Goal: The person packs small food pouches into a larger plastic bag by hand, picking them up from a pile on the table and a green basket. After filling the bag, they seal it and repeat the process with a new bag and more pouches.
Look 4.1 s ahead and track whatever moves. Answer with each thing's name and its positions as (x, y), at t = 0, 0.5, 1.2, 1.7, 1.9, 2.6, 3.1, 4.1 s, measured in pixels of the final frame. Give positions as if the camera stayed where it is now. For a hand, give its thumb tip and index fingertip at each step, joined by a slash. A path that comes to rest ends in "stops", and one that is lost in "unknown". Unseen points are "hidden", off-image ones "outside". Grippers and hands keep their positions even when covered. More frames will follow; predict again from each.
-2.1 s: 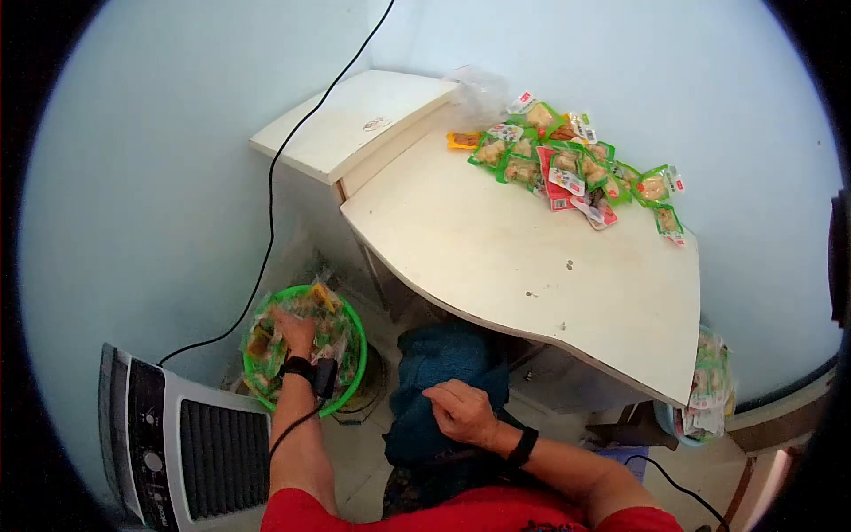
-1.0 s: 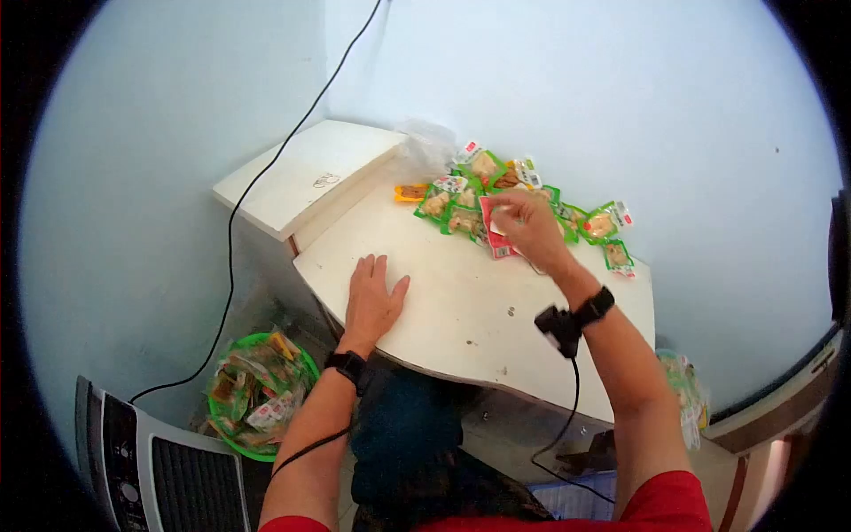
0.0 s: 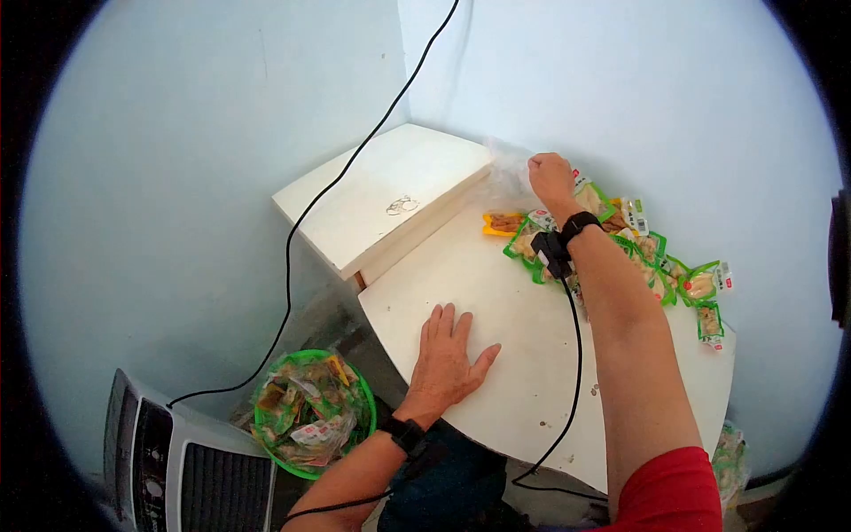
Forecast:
clear zip plastic bag: (516, 173) (509, 172) (571, 308) (616, 345) (629, 345) (573, 385) (565, 386) (536, 399)
left hand: (492, 350)/(466, 316) (492, 350)/(469, 316) (485, 338)/(467, 321) (477, 347)/(465, 338) (549, 395)/(553, 393) (500, 392)/(502, 382) (466, 358)/(490, 379) (469, 318)/(466, 316)
right hand: (526, 173)/(532, 154) (508, 181)/(506, 161) (624, 314)/(629, 284) (646, 345)/(652, 323) (650, 347)/(653, 329) (619, 370)/(610, 374) (618, 365)/(608, 370) (604, 371)/(600, 378)

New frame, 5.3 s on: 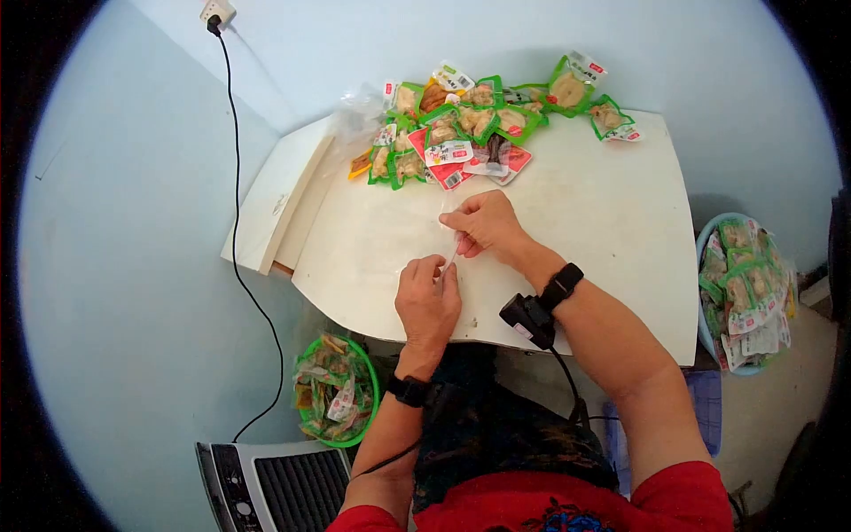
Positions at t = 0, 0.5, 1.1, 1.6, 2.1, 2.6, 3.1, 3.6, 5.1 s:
clear zip plastic bag: (396, 242) (390, 238) (392, 245) (383, 251) (386, 237) (385, 241) (380, 253) (375, 251) (367, 249)
green snack pouch: (445, 140) (445, 140) (445, 140) (445, 140) (445, 140) (445, 140) (445, 140) (437, 135) (395, 242)
left hand: (450, 268)/(442, 263) (437, 264)/(432, 267) (388, 263)/(389, 268) (390, 257)/(389, 264) (422, 263)/(413, 245) (409, 271)/(404, 243) (406, 277)/(393, 241) stops
right hand: (444, 218)/(453, 230) (435, 234)/(441, 229) (438, 249)/(440, 223) (426, 253)/(409, 235) (441, 246)/(406, 214) (438, 240)/(414, 217) (462, 186)/(457, 169) (434, 163)/(432, 139) (425, 247)/(416, 230)

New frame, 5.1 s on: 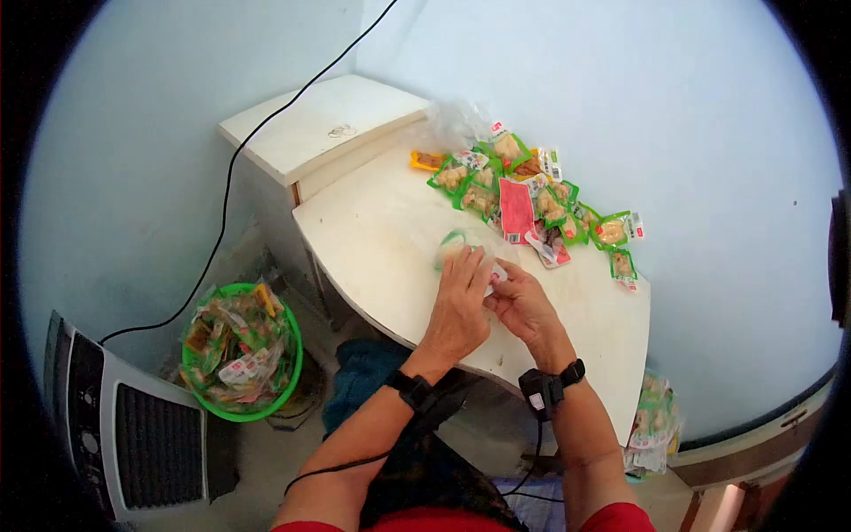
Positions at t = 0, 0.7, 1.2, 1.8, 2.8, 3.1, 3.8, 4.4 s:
clear zip plastic bag: (455, 249) (439, 246) (427, 242) (417, 245) (438, 263) (441, 265) (438, 265) (425, 265)
green snack pouch: (468, 258) (422, 251) (423, 238) (397, 242) (390, 246) stops
green snack pouch: (624, 269) (624, 269) (624, 269) (624, 269) (624, 269) (624, 264) (621, 267) (503, 295)
left hand: (474, 300)/(488, 256) (461, 290)/(469, 256) (456, 302)/(471, 258) (455, 297)/(466, 254) (445, 301)/(465, 258) stops
right hand: (493, 279)/(485, 260) (458, 262)/(449, 255) (457, 246)/(441, 236) (445, 244)/(425, 240) (503, 282)/(490, 277) (608, 273)/(611, 256) (632, 270)/(633, 269) (545, 292)/(531, 291)

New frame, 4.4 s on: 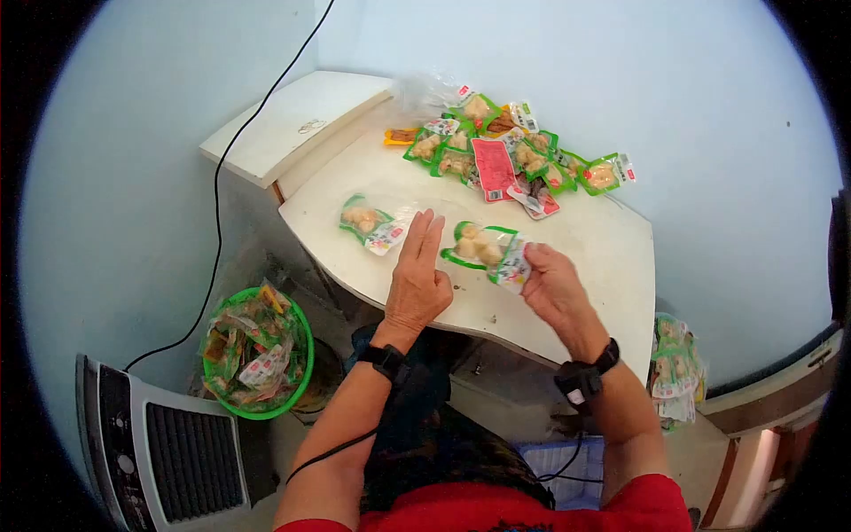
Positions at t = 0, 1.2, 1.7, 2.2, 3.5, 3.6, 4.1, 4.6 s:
clear zip plastic bag: (399, 234) (392, 217) (406, 219) (410, 219) (397, 222) (396, 222) (397, 219) (396, 213)
green snack pouch: (489, 253) (399, 201) (399, 197) (394, 195) (394, 195) (394, 195) (394, 195) hidden
red snack pouch: (493, 169) (493, 169) (493, 169) (495, 168) (488, 258) (482, 253) (413, 230) (396, 203)
right hand: (528, 243)/(514, 244) (435, 200)/(416, 203) (423, 216)/(410, 216) (488, 189)/(502, 189) (530, 251)/(522, 242) (522, 246)/(514, 239) (464, 231)/(449, 228) (426, 221)/(414, 211)

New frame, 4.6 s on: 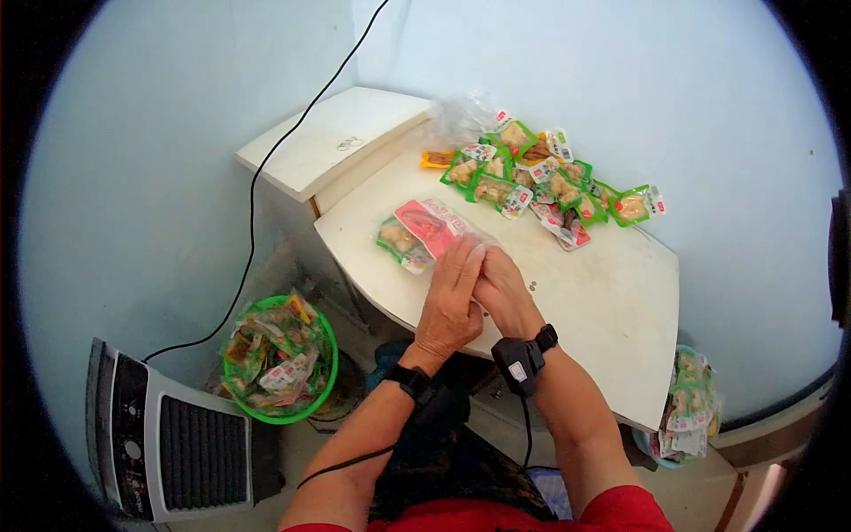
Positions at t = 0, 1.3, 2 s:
right hand: (462, 249)/(451, 238) (490, 251)/(482, 244) (564, 239)/(578, 247)

